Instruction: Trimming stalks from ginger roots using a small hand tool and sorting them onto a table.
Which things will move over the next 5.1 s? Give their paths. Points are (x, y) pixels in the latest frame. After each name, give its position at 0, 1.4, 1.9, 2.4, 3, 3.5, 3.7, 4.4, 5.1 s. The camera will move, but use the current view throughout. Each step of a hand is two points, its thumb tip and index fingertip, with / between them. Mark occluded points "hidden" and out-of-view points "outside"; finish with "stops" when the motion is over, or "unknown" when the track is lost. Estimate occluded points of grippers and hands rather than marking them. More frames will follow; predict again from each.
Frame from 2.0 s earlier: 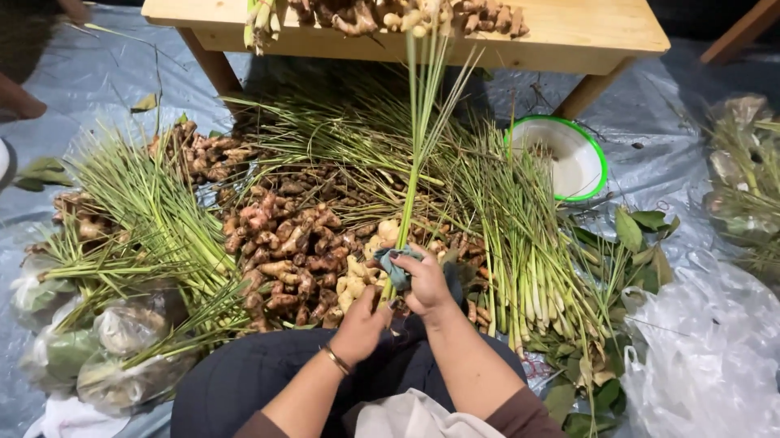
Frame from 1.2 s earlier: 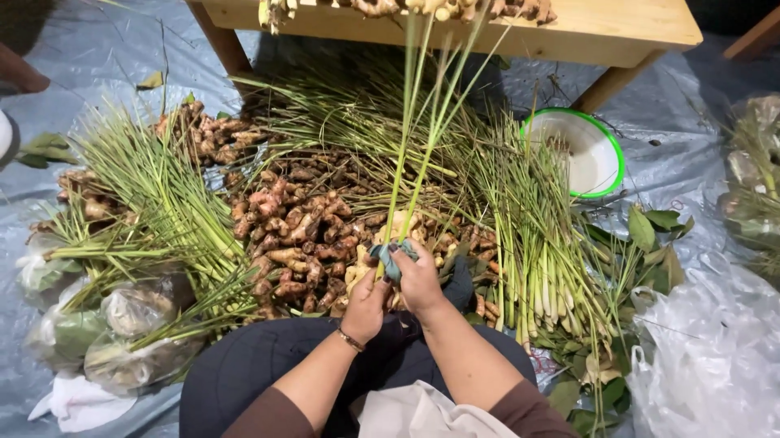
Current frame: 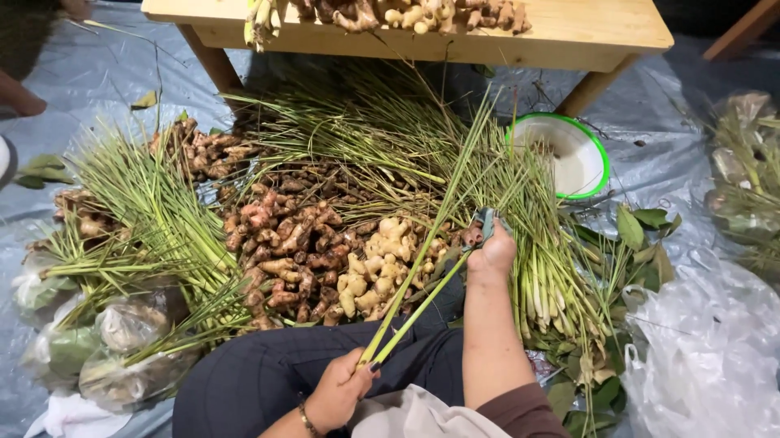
blue-grey cloth: (484, 225) (379, 262) (439, 230) (488, 229) (513, 228) (388, 260) (357, 286) (390, 262) (399, 261)
pair of lemongrass stalks: (445, 237) (396, 181) (472, 209) (475, 221) (366, 165) (386, 184) (299, 209) (233, 240) (272, 352)
left hand: (369, 368)/(376, 376) (382, 293)/(380, 308) (395, 334)/(395, 343) (374, 341)/(372, 348) (337, 283)/(339, 295) (353, 266)/(361, 268) (337, 249)/(348, 245) (297, 237)/(319, 229) (376, 274)/(386, 276)
right hand: (494, 217)/(488, 210) (371, 251)/(372, 244) (456, 218)/(444, 211) (509, 220)/(498, 209) (538, 224)/(530, 210) (382, 247)/(378, 248) (346, 286)/(353, 291) (379, 253)/(375, 244) (405, 234)/(403, 248)

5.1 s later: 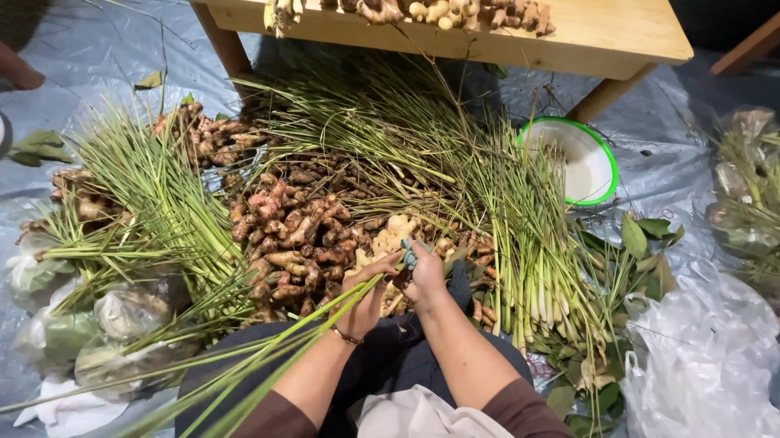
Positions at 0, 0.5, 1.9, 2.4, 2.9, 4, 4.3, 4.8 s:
blue-grey cloth: (407, 258) (401, 262) (421, 235) (529, 219) (390, 245) (525, 221) (563, 231) (484, 226)
pair of lemongrass stalks: (280, 347) (250, 231) (414, 207) (444, 233) (407, 204) (481, 262) (485, 273) (357, 173)
left hand: (388, 270)/(398, 273) (342, 245)/(349, 247) (396, 294)/(401, 312) (395, 323)/(394, 332) (388, 286)/(385, 295) (407, 340)/(405, 347) (383, 338)/(382, 349) (354, 260)/(364, 269)
right hand: (414, 232)/(412, 245) (396, 242)/(394, 250) (422, 232)/(419, 229) (531, 219)/(527, 206) (378, 254)/(384, 235) (522, 223)/(521, 212) (564, 233)/(562, 221) (484, 213)/(480, 203)

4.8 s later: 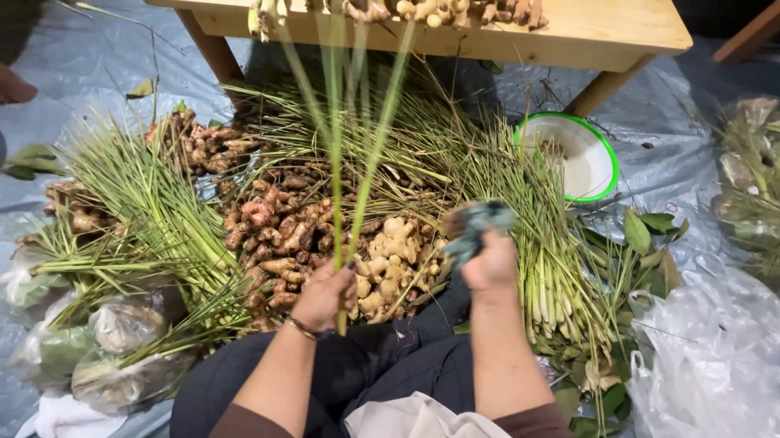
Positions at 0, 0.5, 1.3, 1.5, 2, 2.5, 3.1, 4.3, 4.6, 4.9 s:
blue-grey cloth: (479, 227) (423, 241) (415, 243) (452, 227) (505, 223) (538, 237) (433, 239) (372, 263) (389, 243) (387, 249)
pair of lemongrass stalks: (350, 176) (433, 197) (410, 193) (442, 198) (468, 225) (445, 235) (381, 159) (224, 216) (211, 233) (211, 239)
left hand: (350, 265)/(359, 274) (395, 307)/(394, 312) (390, 290)/(397, 306) (396, 317)/(403, 320) (379, 325)/(381, 332) (343, 309)/(333, 319) (356, 280)/(359, 280) (307, 240)/(320, 241) (339, 249)/(344, 247) (351, 259)/(357, 257)
right hand: (479, 214)/(475, 204) (405, 237)/(402, 238) (386, 235)/(394, 227) (448, 222)/(444, 212) (510, 214)/(507, 208) (556, 227)/(543, 221) (439, 223)/(427, 212) (367, 268)/(367, 263) (384, 244)/(384, 256) (383, 254)/(380, 266)

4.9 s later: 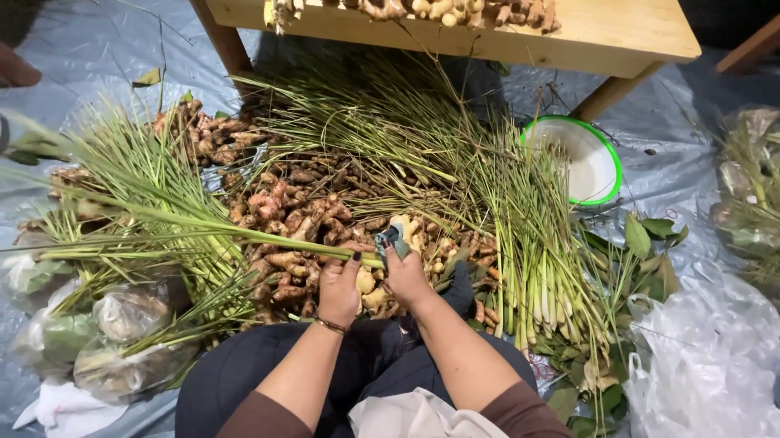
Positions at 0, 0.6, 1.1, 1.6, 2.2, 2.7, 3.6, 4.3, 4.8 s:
blue-grey cloth: (391, 243) (372, 267) (365, 299) (373, 280) (353, 294) (351, 293) (353, 289) (382, 267) (393, 256)
pair of lemongrass stalks: (219, 227) (269, 167) (254, 132) (222, 98) outside outside outside stops
left hand: (358, 252)/(364, 250) (338, 240)/(346, 237) (321, 243)/(327, 239) (274, 217)/(279, 198) (249, 41)/(248, 31) (240, 22)/(241, 4) (274, 106)/(267, 85) (401, 212)/(397, 207) (405, 178)/(409, 158)
right hand: (388, 249)/(384, 260) (361, 266)/(358, 278) (359, 313)/(357, 312) (366, 294)/(364, 288) (359, 308)/(352, 301) (355, 309)/(352, 303) (357, 303)/(348, 295) (383, 280)/(384, 272) (394, 269)/(391, 262)

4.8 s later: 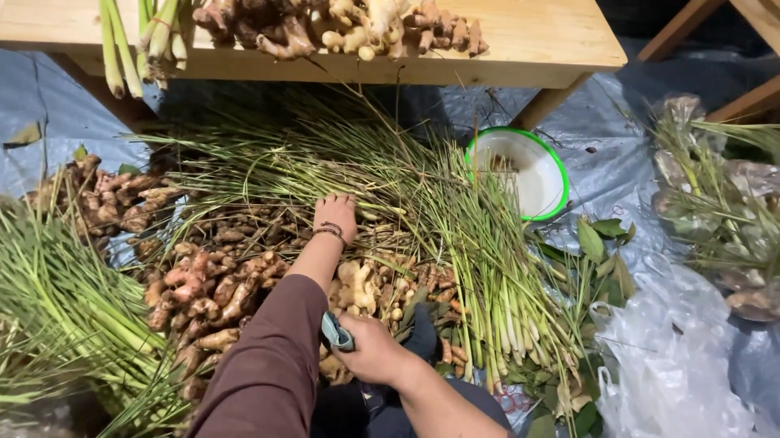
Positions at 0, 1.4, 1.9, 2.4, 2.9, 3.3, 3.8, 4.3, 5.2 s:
blue-grey cloth: (336, 332) (347, 322) (363, 320) (370, 336) (342, 388) (395, 366) (340, 344) (352, 341) (363, 336)
pair of lemongrass stalks: (113, 36) (96, 6) (49, 162) (176, 315) stops
single lemongrass stalk: hidden (295, 257) (316, 244) (321, 258) (275, 295) (367, 291) (308, 284) (358, 292) (360, 284)
left hand: (348, 218)/(350, 194) (113, 84)/(99, 69) (103, 304)/(96, 311) (283, 390)/(287, 376) (304, 339)/(310, 331) (348, 372)/(355, 362) (318, 339)/(326, 341) (337, 367)/(355, 368) (339, 366)/(347, 378)
right hand: (340, 348)/(335, 339) (353, 324)/(344, 313) (360, 316)/(355, 297) (369, 328)/(358, 311) (358, 363)/(343, 347) (427, 321)/(410, 320) (340, 363)/(331, 330) (339, 337)/(339, 327) (363, 341)/(352, 327)

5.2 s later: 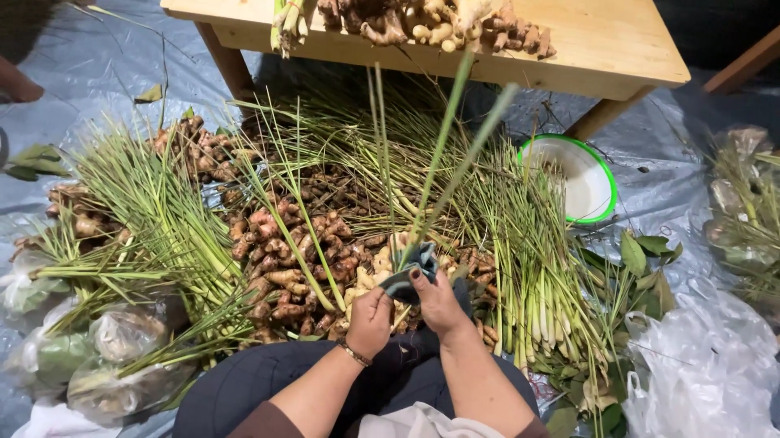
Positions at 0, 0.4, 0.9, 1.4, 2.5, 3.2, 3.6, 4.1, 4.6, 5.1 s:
blue-grey cloth: (412, 273) (394, 279) (418, 277) (443, 269) (493, 261) (568, 270) (398, 269) (412, 265) (377, 288) (367, 300)
single lemongrass stalk: (414, 231) (400, 230) (436, 240) (471, 241) (458, 268) (320, 229) (398, 212) (406, 216) (313, 205) (239, 229)
left hand: (389, 296)/(395, 307) (381, 289)/(389, 316) (400, 303)/(403, 314) (402, 310)/(407, 314) (345, 304)/(349, 319) (292, 271)/(298, 289) (374, 265)/(385, 275) (394, 299)/(394, 315) (358, 258)/(373, 252) (252, 228)/(265, 231)
right hand: (413, 273)/(402, 267) (379, 291)/(372, 295) (406, 271)/(399, 274) (445, 254)/(436, 257) (513, 236)/(490, 240) (592, 259)/(585, 259) (386, 255)/(389, 255) (391, 257)/(392, 256) (366, 287)/(371, 288) (374, 306)/(360, 297)

